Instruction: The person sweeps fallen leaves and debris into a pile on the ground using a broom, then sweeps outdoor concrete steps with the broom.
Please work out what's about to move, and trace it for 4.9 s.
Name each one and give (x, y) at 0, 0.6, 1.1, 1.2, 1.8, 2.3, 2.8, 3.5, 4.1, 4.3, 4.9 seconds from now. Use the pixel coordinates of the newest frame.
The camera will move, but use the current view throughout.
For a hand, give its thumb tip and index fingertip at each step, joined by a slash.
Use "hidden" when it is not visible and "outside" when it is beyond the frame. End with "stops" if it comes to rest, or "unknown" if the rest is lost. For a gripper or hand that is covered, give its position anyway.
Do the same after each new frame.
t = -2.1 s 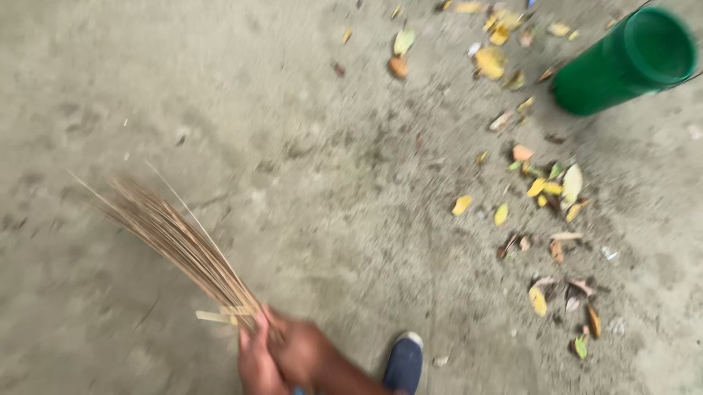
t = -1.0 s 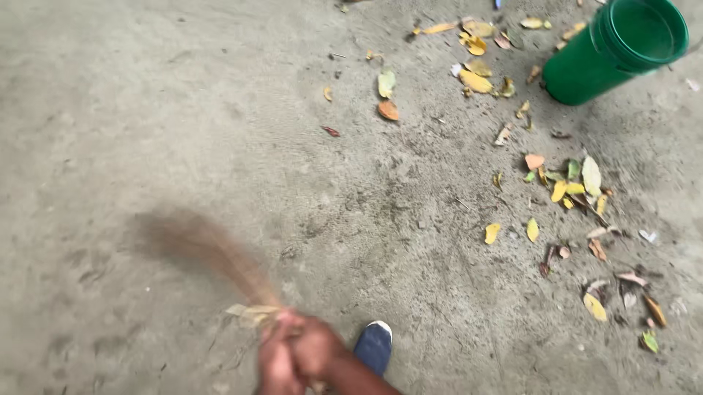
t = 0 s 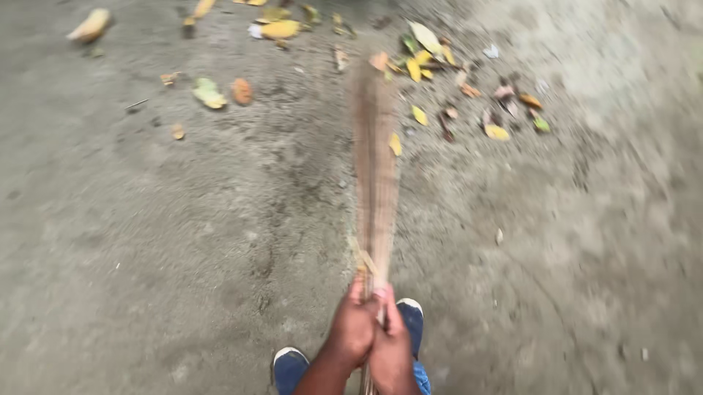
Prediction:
stick broom: (377, 214) (370, 247) (507, 292) (486, 268) (563, 241) (511, 191) (628, 201) (572, 106) (563, 107) (558, 81) (572, 77)
pile of fallen leaves: (417, 60) (417, 60) (417, 60) (417, 60) (417, 60) (533, 81) (576, 53) outside (449, 4) outside outside
left hand: (377, 295)/(377, 279) (368, 318)/(369, 306) (479, 328)/(478, 316) (471, 310)/(468, 306) (543, 298)/(534, 286) (512, 227)/(509, 225) (609, 236)/(603, 230) (597, 167)/(584, 162) (586, 146)/(578, 149) (600, 136)/(583, 137) (593, 114)/(589, 119)
right hand: (366, 317)/(376, 289) (368, 330)/(371, 308) (476, 329)/(473, 317) (473, 311)/(461, 305) (549, 299)/(541, 285) (518, 231)/(503, 233) (626, 236)/(611, 225) (617, 176)/(602, 162) (609, 138)/(587, 145) (623, 140)/(600, 130) (610, 110)/(592, 116)

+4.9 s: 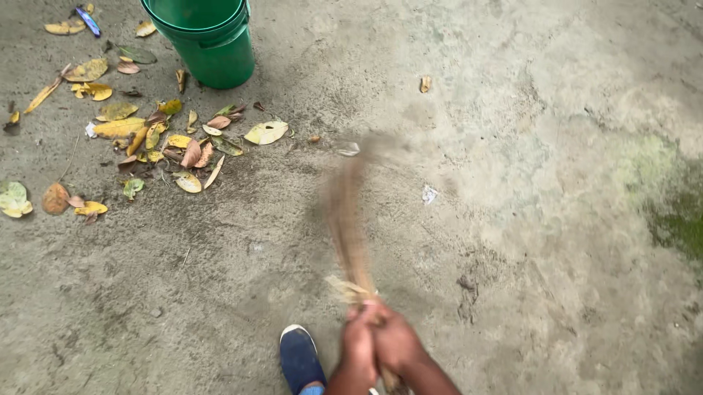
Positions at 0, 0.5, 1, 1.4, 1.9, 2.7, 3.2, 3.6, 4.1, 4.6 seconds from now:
stick broom: (353, 252) (299, 192) (251, 175) (382, 144) (378, 147) (341, 226) (397, 179) (301, 183) (342, 109) (286, 73)
pile of fallen leaves: (159, 137) (159, 137) (123, 111) (119, 134) (119, 134) (119, 134) (119, 134) (153, 87) (113, 145) (113, 145)
left hand: (375, 302)/(379, 302) (327, 261)/(330, 252) (295, 219)/(300, 215) (417, 191)/(411, 188) (422, 188)/(420, 186) (373, 282)/(373, 275) (402, 243)/(401, 231) (355, 225)/(348, 221) (336, 157)/(342, 163) (211, 114)/(211, 119)
right hand: (366, 319)/(360, 314) (335, 280)/(344, 252) (290, 216)/(291, 216) (422, 206)/(420, 185) (434, 186)/(424, 190) (378, 292)/(375, 277) (392, 245)/(393, 229) (374, 218)/(362, 206) (392, 156)/(394, 137) (368, 112)/(358, 90)

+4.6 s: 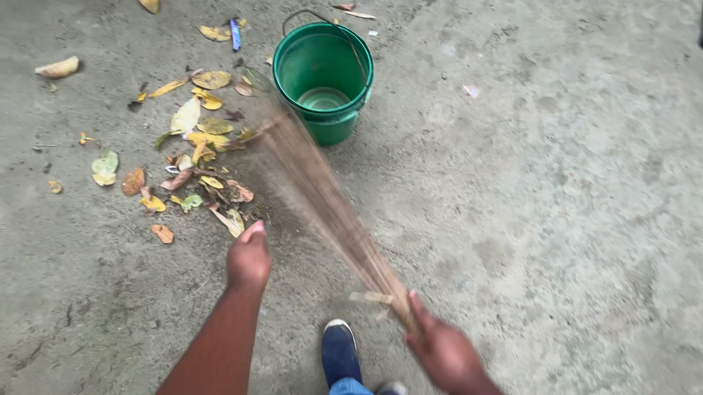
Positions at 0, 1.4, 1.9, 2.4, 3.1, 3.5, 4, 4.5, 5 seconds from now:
stick broom: (346, 236) (441, 179) (446, 129) (389, 127) outside outside (428, 315) (548, 212) (466, 227)
green plastic bucket: (323, 80) (321, 81) (265, 79) (193, 241) outside outside outside stops
left hand: (260, 230)/(261, 226) (345, 18)/(347, 32) (201, 28)/(215, 32) (141, 227)/(165, 229) outside outside (440, 355)/(454, 328) (564, 235)/(551, 231) (526, 255)/(498, 247)
right hand: (404, 337)/(411, 292) (532, 188)/(515, 178) (543, 137)/(521, 123) (458, 149)/(440, 122) outside/(420, 381) outside (495, 353)/(467, 315) (560, 257)/(547, 249) (531, 265)/(507, 241)

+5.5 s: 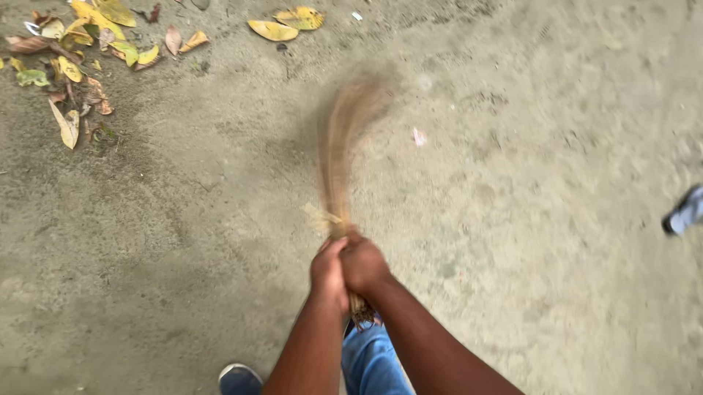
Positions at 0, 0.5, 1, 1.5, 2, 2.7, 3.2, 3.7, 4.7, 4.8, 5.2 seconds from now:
stick broom: (337, 187) (337, 120) (343, 106) (329, 46) (299, 40) (508, 5) (419, 47) outside outside outside outside
pile of fallen leaves: (82, 49) (82, 49) (82, 49) (82, 49) (82, 49) (82, 49) (82, 49) (82, 49) outside outside outside
left hand: (343, 239)/(343, 233) (377, 183)/(365, 173) (366, 154)/(365, 151) (370, 117)/(359, 110) (343, 93)/(343, 100) (504, 67)/(496, 69) (443, 97)/(432, 102) (525, 41)/(487, 51) (448, 33)/(432, 33) (423, 36)/(407, 39) (369, 17)/(349, 23)
right hand: (341, 248)/(344, 238) (378, 188)/(375, 159) (365, 163)/(366, 145) (375, 141)/(383, 118) (345, 80)/(346, 76) (498, 79)/(502, 60) (454, 90)/(446, 83) (513, 58)/(511, 47) (449, 32)/(441, 30) (427, 31)/(421, 27) (378, 20)/(359, 13)

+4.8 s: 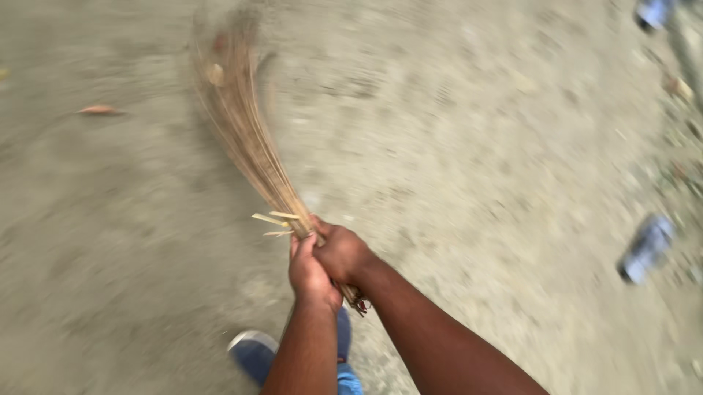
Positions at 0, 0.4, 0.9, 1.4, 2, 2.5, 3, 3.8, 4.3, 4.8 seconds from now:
stick broom: (266, 176) (154, 213) (221, 143) (222, 136) outside (142, 36) outside outside outside outside
shiny blue wrapper: (124, 29) (124, 29) (124, 29) (124, 29) (124, 29) outside (54, 203) stops
left hand: (310, 236)/(302, 222) (220, 247)/(212, 233) (278, 205)/(271, 190) (279, 183)/(280, 180) (363, 38)/(348, 57) (215, 57)/(222, 68) outside outside outside outside
right hand: (304, 244)/(313, 217) (225, 260)/(220, 227) (285, 225)/(289, 183) (266, 184)/(276, 172) (362, 38)/(361, 16) (209, 50)/(210, 46) outside outside outside outside

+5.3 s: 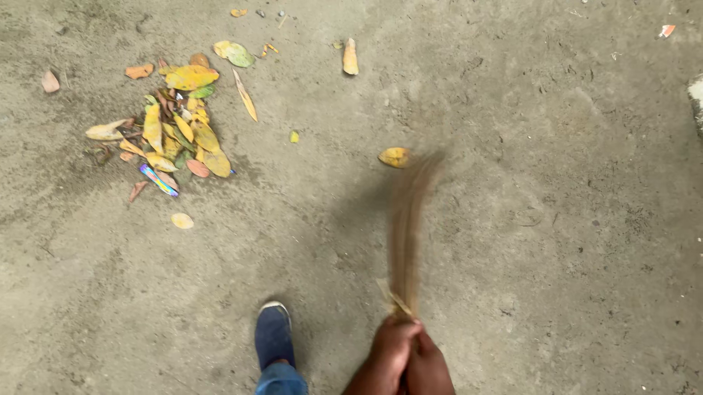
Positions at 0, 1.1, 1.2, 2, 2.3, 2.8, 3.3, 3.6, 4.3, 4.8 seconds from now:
stick broom: (404, 263) (318, 203) (309, 184) (275, 130) (344, 103) (345, 121) (294, 46) (214, 93) (261, 30) (337, 40)
pile of fallen leaves: (176, 121) (184, 107) (177, 101) (171, 105) (179, 90) (179, 90) (148, 56) (119, 12) outside outside
shiny blue wrapper: (159, 180) (159, 180) (159, 180) (159, 180) (159, 180) (159, 180) (159, 180) (159, 180) outside outside
left hand: (422, 320)/(421, 315) (363, 240)/(368, 242) (359, 221)/(365, 222) (306, 149)/(317, 157) (381, 137)/(380, 136) (392, 149)/(402, 149) (349, 67)/(359, 74) (271, 91)/(283, 97) (312, 29)/(317, 38) (368, 14)/(372, 23)
right hand: (407, 329)/(408, 315) (369, 237)/(360, 232) (367, 226)/(361, 215) (314, 161)/(311, 149) (390, 147)/(384, 127) (409, 129)/(403, 147) (394, 95)/(375, 73) (319, 84)/(285, 77) (350, 7)/(324, 9) outside

